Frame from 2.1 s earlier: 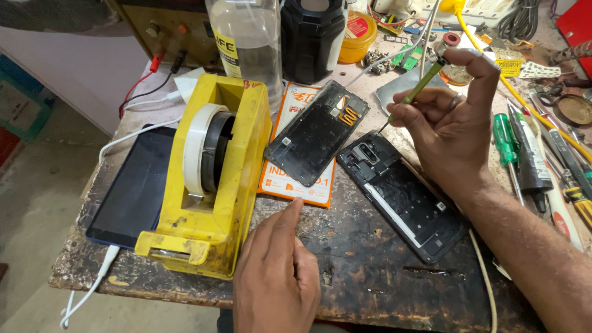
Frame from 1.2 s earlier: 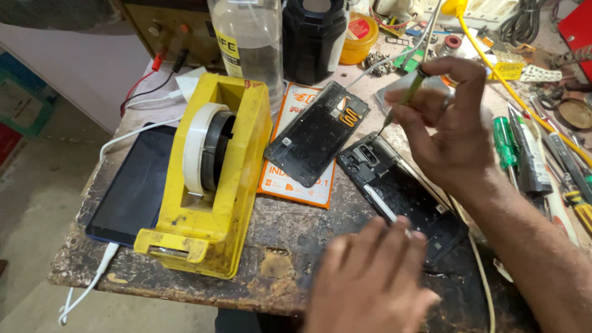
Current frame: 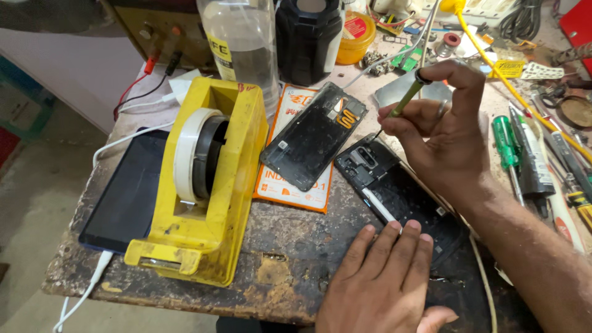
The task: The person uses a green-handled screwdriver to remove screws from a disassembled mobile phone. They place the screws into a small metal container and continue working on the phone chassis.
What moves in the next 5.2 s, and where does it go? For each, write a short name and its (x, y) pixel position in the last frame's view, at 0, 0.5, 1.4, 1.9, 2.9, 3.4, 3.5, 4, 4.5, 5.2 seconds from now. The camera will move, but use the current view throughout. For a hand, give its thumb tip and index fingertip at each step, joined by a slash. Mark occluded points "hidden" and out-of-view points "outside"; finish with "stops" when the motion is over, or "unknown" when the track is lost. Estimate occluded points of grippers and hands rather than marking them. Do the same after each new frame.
light green precision screwdriver: (403, 101) (412, 102) (323, 206) (392, 139) (419, 109) (421, 106) (421, 105) (417, 108) (397, 113) (396, 109)
left hand: (448, 322)/(419, 240) (451, 325)/(426, 247) (370, 323)/(360, 307) (370, 319)/(361, 306) (375, 311)/(366, 297) (374, 313)/(365, 297) stops
right hand: (389, 121)/(427, 82) (385, 117)/(435, 76) (321, 233)/(342, 185) (380, 163)/(430, 107) (403, 119)/(447, 79) (402, 120)/(454, 78) (404, 121)/(453, 80) (396, 127)/(449, 91) (377, 128)/(414, 93) (381, 132)/(419, 89)

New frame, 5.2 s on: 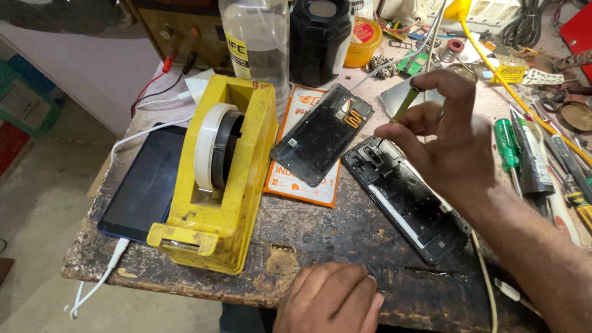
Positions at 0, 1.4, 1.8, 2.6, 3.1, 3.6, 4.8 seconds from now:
light green precision screwdriver: (404, 105) (325, 176) (337, 168) (421, 114) (416, 116) (414, 121) (391, 133)
left hand: (377, 300)/(371, 284) (376, 304)/(367, 287) (376, 303)/(367, 288) (377, 297)/(369, 284) (380, 297)/(371, 282) (377, 301)/(369, 285) (425, 283)/(399, 211)
right hand: (390, 127)/(427, 86) (320, 205)/(342, 151) (331, 188)/(357, 135) (405, 130)/(448, 86) (402, 135)/(441, 87) (394, 136)/(441, 96) (384, 151)/(414, 115)

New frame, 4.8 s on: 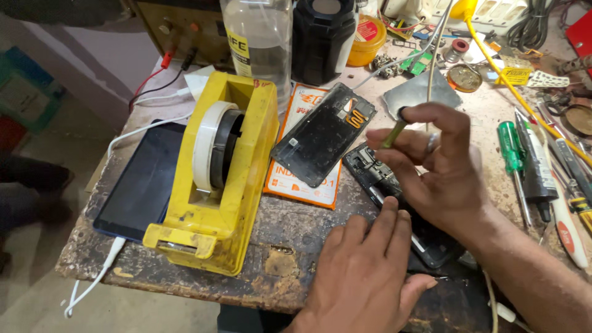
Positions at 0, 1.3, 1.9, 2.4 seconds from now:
light green precision screwdriver: (393, 135) (461, 135) stops
left hand: (427, 288)/(401, 215) (407, 250)/(399, 210) (438, 282)/(426, 218) (458, 309)/(444, 231)
right hand: (386, 153)/(417, 117) (456, 194)/(471, 166) (493, 251)/(505, 213) (546, 186)/(571, 168)

